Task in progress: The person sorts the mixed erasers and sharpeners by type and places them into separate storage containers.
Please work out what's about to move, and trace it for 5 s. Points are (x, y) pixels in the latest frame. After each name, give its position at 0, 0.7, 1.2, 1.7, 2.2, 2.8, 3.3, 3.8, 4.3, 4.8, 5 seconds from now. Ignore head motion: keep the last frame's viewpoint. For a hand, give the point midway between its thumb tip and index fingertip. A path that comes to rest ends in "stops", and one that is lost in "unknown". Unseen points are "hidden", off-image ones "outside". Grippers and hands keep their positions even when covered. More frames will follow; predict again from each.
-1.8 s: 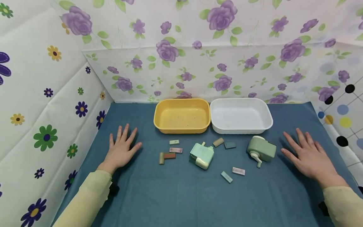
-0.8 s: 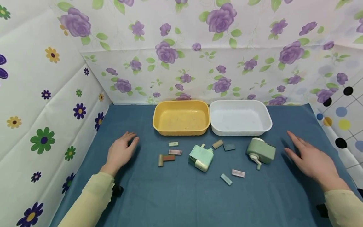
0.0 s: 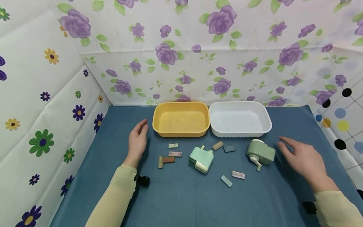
dark green crank pencil sharpener: (261, 153) (261, 153) (259, 151) (258, 151) (258, 151) (258, 152) (257, 152) (258, 153) (246, 146) (200, 124) (189, 122)
left hand: (145, 121) (150, 116) (153, 116) stops
right hand: (273, 140) (255, 144) (249, 145) (249, 144) (248, 142) (248, 145) (248, 145) (250, 148) (238, 139) (195, 118) (184, 117)

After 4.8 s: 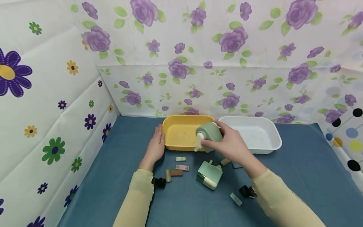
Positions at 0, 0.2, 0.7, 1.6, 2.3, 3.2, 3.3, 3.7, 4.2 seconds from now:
dark green crank pencil sharpener: (210, 136) (199, 134) (187, 128) (178, 133) (182, 133) (178, 134) stops
right hand: (205, 130) (193, 129) (183, 125) (175, 130) (181, 130) (177, 129) stops

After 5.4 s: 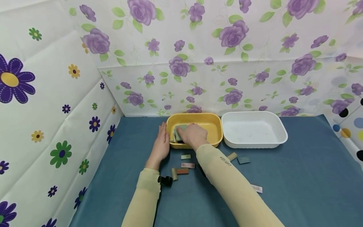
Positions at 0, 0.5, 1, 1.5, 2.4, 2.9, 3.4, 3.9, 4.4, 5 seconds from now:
right hand: (181, 134) (186, 131) (191, 125) (196, 133) (209, 140) (214, 149) (213, 153) (208, 162) (207, 167) (207, 170)

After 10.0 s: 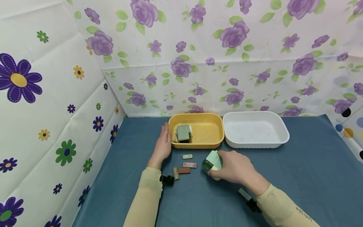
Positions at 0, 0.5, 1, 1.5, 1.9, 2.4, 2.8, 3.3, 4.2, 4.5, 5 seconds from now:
mint green crank pencil sharpener: (213, 164) (215, 164) (215, 164) (215, 160) (214, 158) (213, 154) (213, 152) (213, 150) (211, 134) (210, 131) (209, 130)
right hand: (210, 164) (211, 163) (211, 163) (211, 161) (210, 158) (209, 155) (209, 153) (210, 151) (206, 134) stops

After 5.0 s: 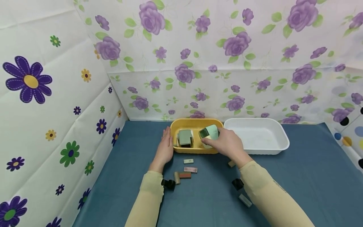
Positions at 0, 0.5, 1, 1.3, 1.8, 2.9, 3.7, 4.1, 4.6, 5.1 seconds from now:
right hand: (206, 137) (203, 137) (201, 136) (201, 137) (200, 141) (200, 135) (200, 134) (200, 130) (208, 125) (254, 123)

